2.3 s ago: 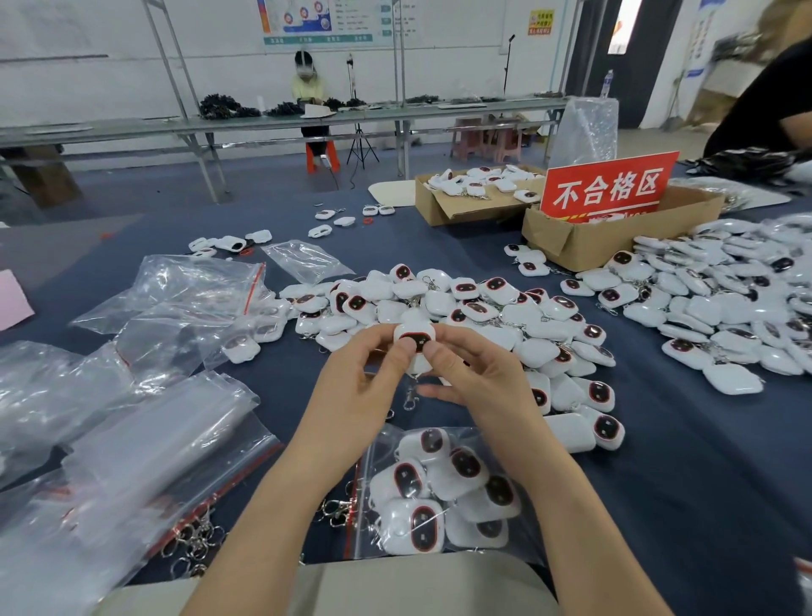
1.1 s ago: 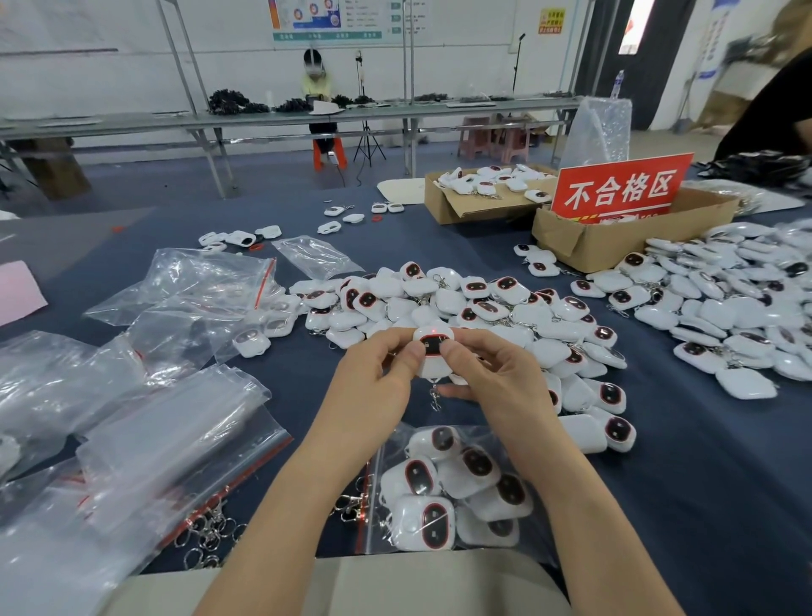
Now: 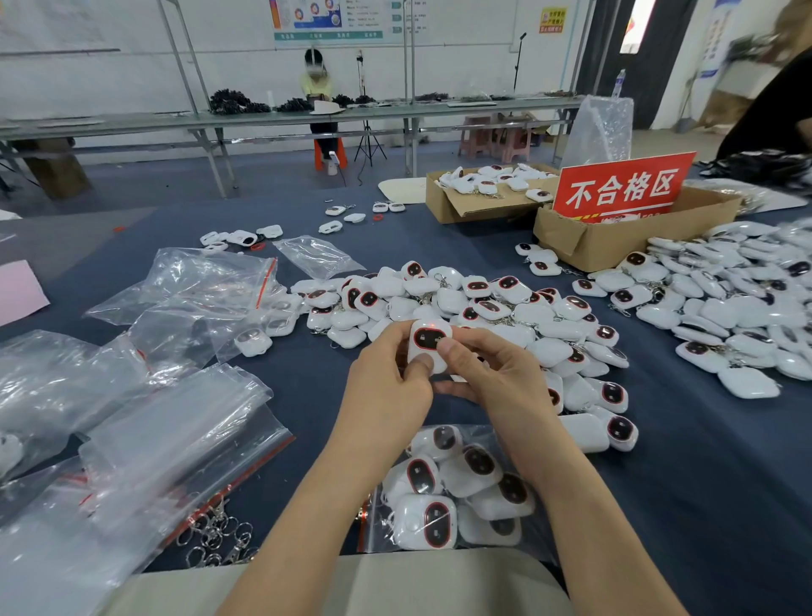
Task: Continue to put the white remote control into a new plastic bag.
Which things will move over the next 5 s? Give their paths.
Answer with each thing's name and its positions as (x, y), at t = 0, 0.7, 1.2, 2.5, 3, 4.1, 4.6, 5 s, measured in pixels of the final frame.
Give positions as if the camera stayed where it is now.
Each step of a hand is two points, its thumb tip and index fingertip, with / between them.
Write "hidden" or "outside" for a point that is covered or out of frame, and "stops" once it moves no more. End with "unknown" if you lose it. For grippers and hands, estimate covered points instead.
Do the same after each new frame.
white remote control with keyring: (429, 345) (446, 342) (398, 353) (441, 338) (457, 351) (461, 333) (457, 335) (450, 338)
left hand: (426, 350)/(438, 325) (436, 350)/(446, 335) (406, 362)/(391, 347) (419, 337)/(425, 324) (423, 353)/(434, 325) (404, 336)/(409, 318) (409, 333)/(415, 314) (418, 339)/(423, 315)
right hand: (445, 341)/(436, 332) (437, 349)/(430, 317) (444, 347)/(429, 329) (426, 349)/(419, 334) (432, 359)/(439, 342) (464, 329)/(455, 323) (460, 332)/(452, 317) (451, 339)/(447, 319)

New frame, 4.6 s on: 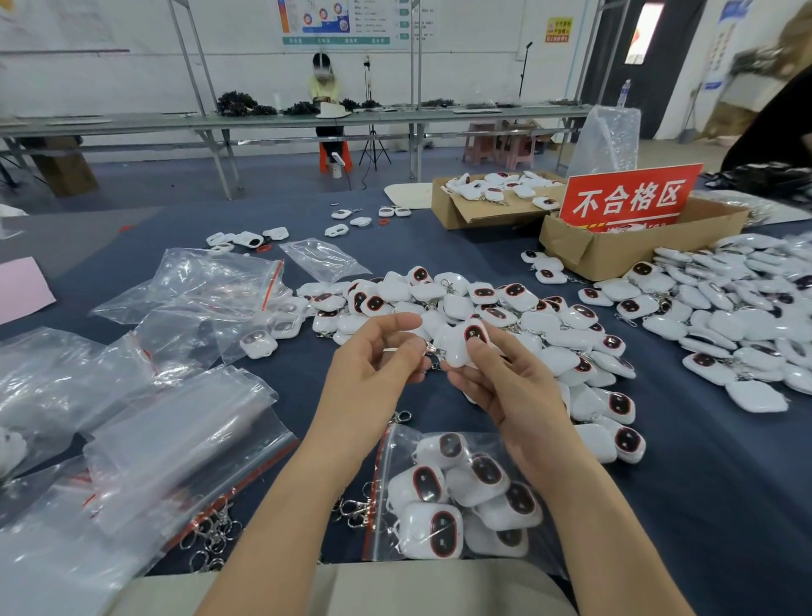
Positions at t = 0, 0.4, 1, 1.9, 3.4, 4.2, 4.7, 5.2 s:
white remote control with keyring: (466, 342) (458, 345) (439, 350) (363, 340) (392, 449) (422, 450) (415, 457) (410, 463)
left hand: (417, 339)/(424, 320) (426, 345)/(432, 322) (427, 348)/(431, 324) (349, 315)/(376, 326) (387, 425)/(394, 443) (431, 417)/(415, 415) (407, 425)/(408, 421) (394, 427)/(398, 427)
right hand: (469, 339)/(460, 324) (459, 346)/(455, 326) (452, 344)/(436, 315) (482, 325)/(455, 328) (433, 377)/(413, 377) (434, 395)/(404, 387) (433, 452)/(405, 404) (438, 459)/(406, 405)

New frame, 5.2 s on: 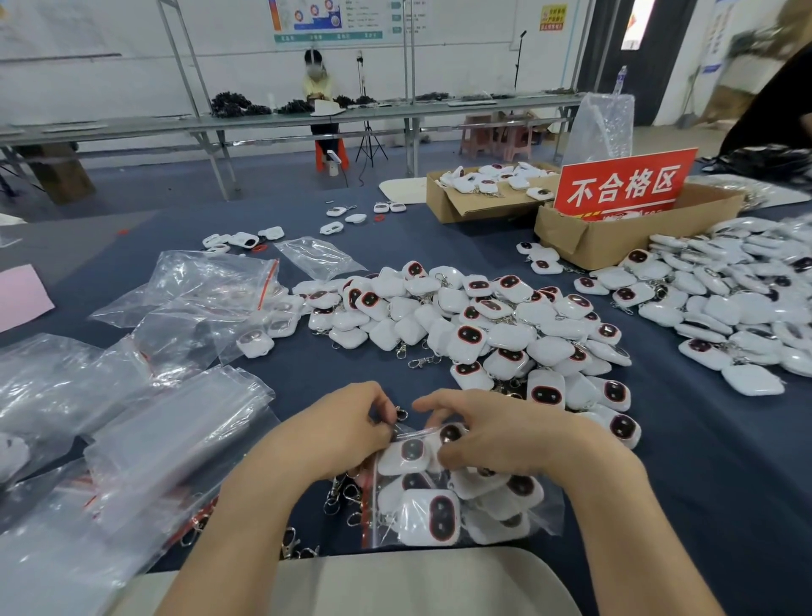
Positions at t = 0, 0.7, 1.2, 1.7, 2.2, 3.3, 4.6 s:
white remote control with keyring: (466, 343) (466, 343) (468, 343) (421, 342) (413, 339) (420, 339) (412, 334)
left hand: (391, 421)/(394, 421) (365, 393)/(384, 396) (469, 334)/(461, 332) (416, 337)/(428, 334) (412, 334)/(417, 338) (415, 336)/(422, 333) (416, 335)/(418, 310)
right hand: (434, 451)/(402, 399) (458, 377)/(432, 366) (488, 363)/(475, 353) (429, 338)/(425, 335) (422, 329)/(418, 318) (432, 324)/(421, 327) (422, 341)/(418, 308)

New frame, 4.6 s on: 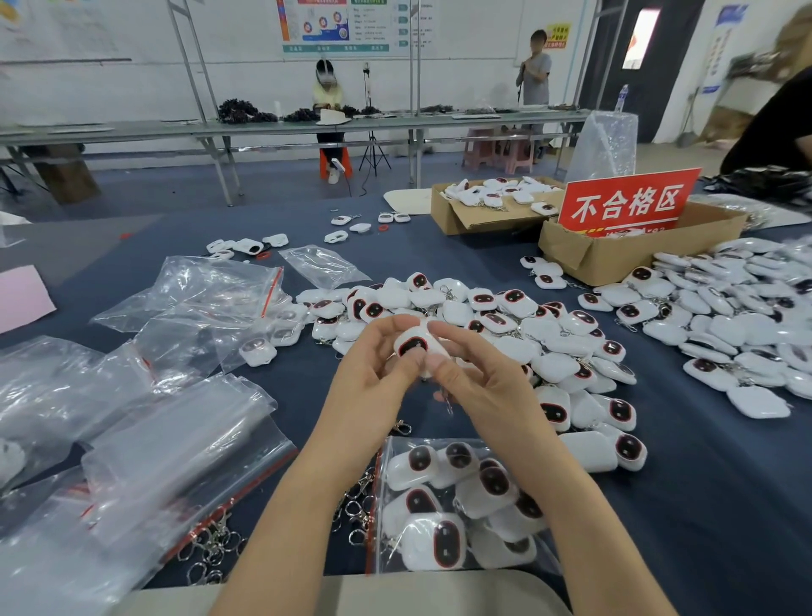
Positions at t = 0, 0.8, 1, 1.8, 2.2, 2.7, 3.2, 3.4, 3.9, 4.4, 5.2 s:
white remote control with keyring: (420, 349) (410, 348) (424, 338) (466, 343) (489, 350) (470, 336) (368, 349) (307, 414) (378, 491) (429, 489) (429, 489)
left hand: (423, 350)/(425, 324) (412, 355)/(406, 341) (421, 349)/(414, 309) (449, 352)/(459, 297) (433, 353)/(452, 346) (449, 351)/(457, 335) (349, 362)/(355, 377) (285, 422)/(285, 456) (359, 483)/(333, 533) (373, 459)/(362, 494) (486, 405)/(476, 373)
right hand: (428, 356)/(426, 322) (467, 352)/(445, 337) (454, 344)/(436, 332) (454, 354)/(443, 333) (464, 357)/(479, 342) (459, 347)/(448, 330) (418, 396)/(376, 398) (418, 437)/(358, 464) (416, 431)/(389, 469) (427, 390)/(389, 407) (512, 369)/(487, 358)

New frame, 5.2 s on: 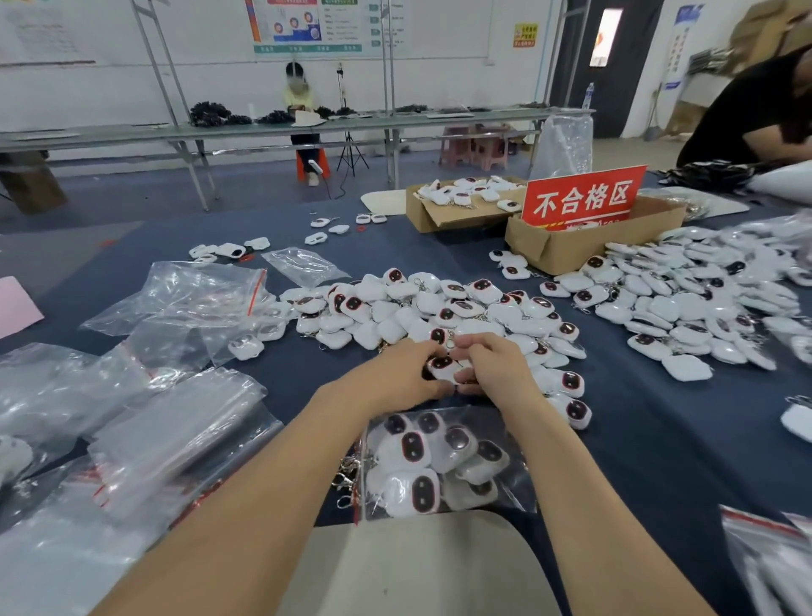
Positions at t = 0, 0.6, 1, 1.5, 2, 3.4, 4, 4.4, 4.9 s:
white remote control with keyring: (447, 368) (405, 321) (383, 331) (386, 340) (393, 326) (396, 312) (398, 316) (400, 315) (379, 322)
left hand: (455, 383)/(447, 356) (406, 324)/(415, 320) (372, 324)/(395, 314) (373, 330)/(393, 321) (387, 316)/(412, 308) (401, 319)/(400, 305) (389, 326)/(395, 311) (393, 324)/(393, 310) (393, 331)/(392, 316)
right hand: (478, 351)/(455, 342) (417, 307)/(407, 306) (390, 323)/(390, 320) (393, 334)/(393, 333) (402, 317)/(399, 313) (407, 315)/(397, 302) (399, 326)/(397, 290) (400, 323)/(398, 288) (393, 328)/(384, 297)

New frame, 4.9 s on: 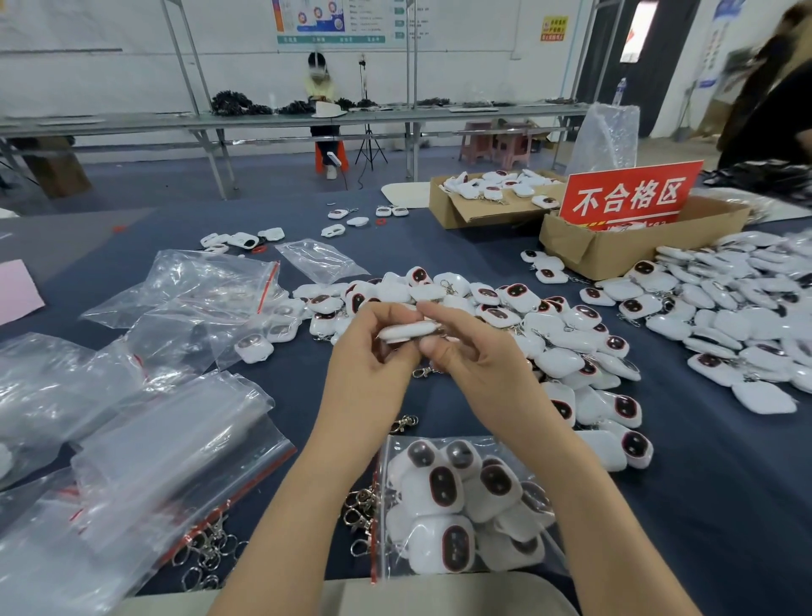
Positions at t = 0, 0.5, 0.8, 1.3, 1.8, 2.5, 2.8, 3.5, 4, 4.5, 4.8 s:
white remote control with keyring: (409, 331) (396, 330) (402, 324) (414, 321) (425, 332) (416, 327) (414, 329) (425, 363) (419, 363) (419, 367) (417, 380)
left hand: (422, 341)/(422, 324) (417, 333)/(413, 318) (412, 320)/(419, 325) (417, 324)/(419, 308) (433, 341)/(436, 324) (423, 333)/(425, 317) (421, 337)/(426, 316) (427, 331)/(434, 338) (418, 326)/(428, 330) (421, 324)/(433, 332) (426, 338)/(439, 343)
right hand: (422, 337)/(413, 301) (453, 322)/(446, 307) (473, 308)/(460, 299) (482, 309)/(469, 294) (490, 308)/(476, 291) (488, 306)/(472, 290) (484, 302)/(469, 286) (455, 309)/(439, 298) (431, 332)/(424, 319) (437, 327)/(434, 313) (451, 325)/(435, 307)

